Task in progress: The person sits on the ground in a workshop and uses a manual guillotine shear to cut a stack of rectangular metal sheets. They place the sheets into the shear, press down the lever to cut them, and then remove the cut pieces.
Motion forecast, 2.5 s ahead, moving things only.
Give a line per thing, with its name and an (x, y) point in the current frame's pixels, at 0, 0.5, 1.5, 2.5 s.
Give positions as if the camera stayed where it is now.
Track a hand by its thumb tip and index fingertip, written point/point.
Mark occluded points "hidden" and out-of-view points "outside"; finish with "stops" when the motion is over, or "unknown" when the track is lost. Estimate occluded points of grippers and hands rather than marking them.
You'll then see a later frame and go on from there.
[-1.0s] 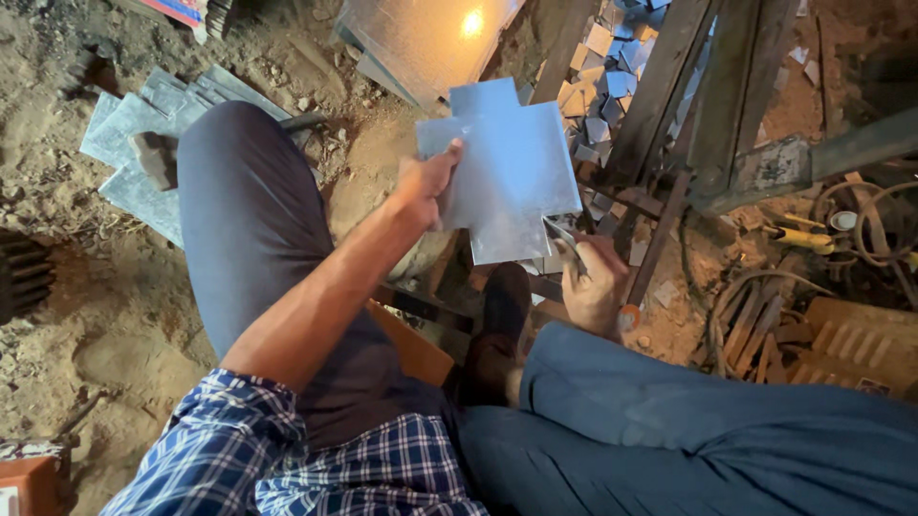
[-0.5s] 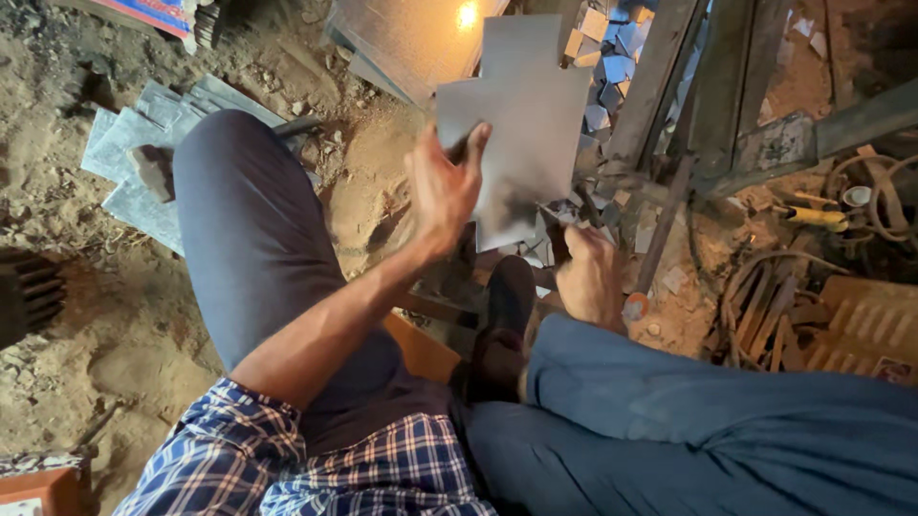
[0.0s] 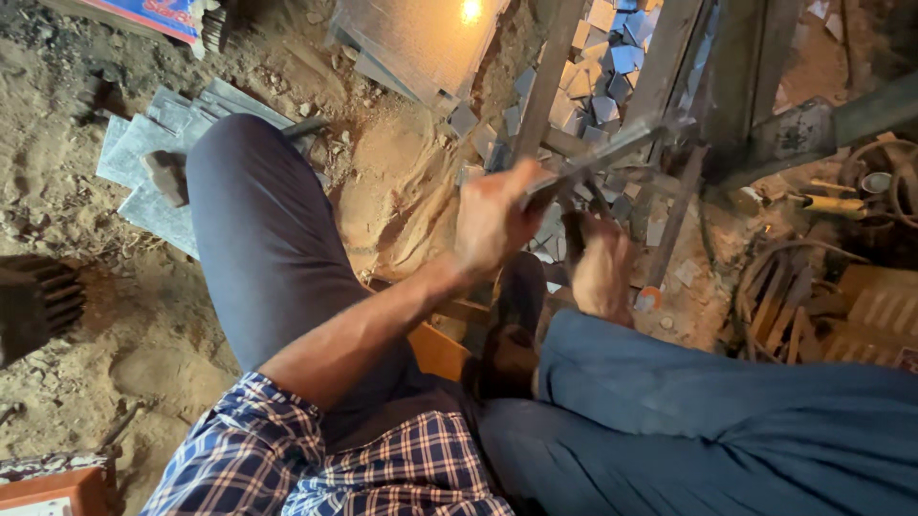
notched metal sheet: (595, 158) (531, 161) (539, 133) (435, 63)
metal hand snips: (574, 229) (602, 237) (599, 242) (564, 246)
left hand: (545, 184)/(538, 169) (476, 142)/(479, 150) (491, 126)/(489, 126) (377, 54)/(388, 55)
right hand: (580, 230)/(574, 214) (606, 230)/(605, 216) (586, 234)/(584, 250) (548, 239)/(568, 208)

